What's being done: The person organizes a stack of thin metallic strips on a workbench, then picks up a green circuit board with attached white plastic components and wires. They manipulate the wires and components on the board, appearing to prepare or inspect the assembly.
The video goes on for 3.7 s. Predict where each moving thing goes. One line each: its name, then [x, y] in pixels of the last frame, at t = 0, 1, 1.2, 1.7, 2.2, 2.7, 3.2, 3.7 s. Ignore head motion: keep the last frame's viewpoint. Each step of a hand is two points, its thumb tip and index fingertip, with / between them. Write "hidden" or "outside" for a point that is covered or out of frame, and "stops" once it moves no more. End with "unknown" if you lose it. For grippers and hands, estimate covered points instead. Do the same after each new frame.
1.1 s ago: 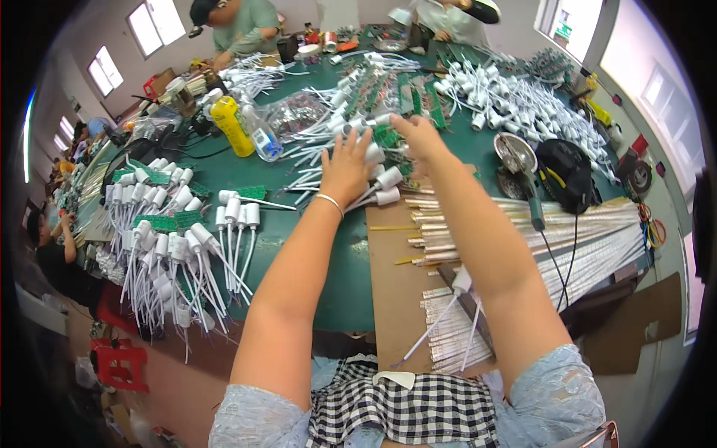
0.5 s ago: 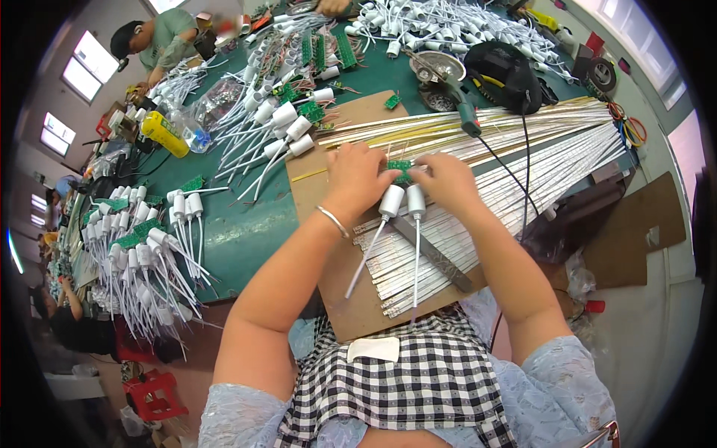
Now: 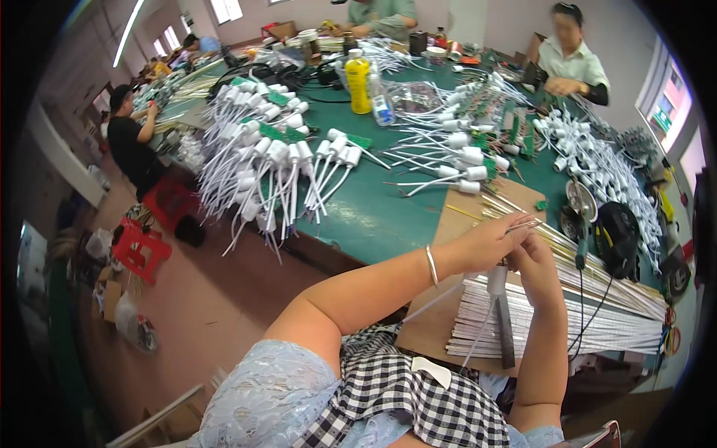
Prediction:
small green circuit board with two white sockets and wires: [501, 267] [475, 136] [462, 142] stops
long green circuit board with several white sockets and wires: [345, 147] [345, 147] [345, 147] [350, 151] [363, 184] [404, 251] [407, 273] [412, 282]
left hand: [524, 228]/[528, 225] [415, 178]/[411, 138] [351, 128]/[334, 113] [350, 134]/[348, 129] [353, 203]/[353, 144] [388, 239]/[400, 197] [398, 253]/[386, 226] [397, 263]/[434, 244]
right hand: [509, 239]/[504, 230] [491, 125]/[488, 128] [500, 132]/[501, 134] [406, 153]/[412, 141] [405, 195]/[392, 164] [434, 287]/[433, 235] [406, 299]/[393, 261] [411, 303]/[417, 288]

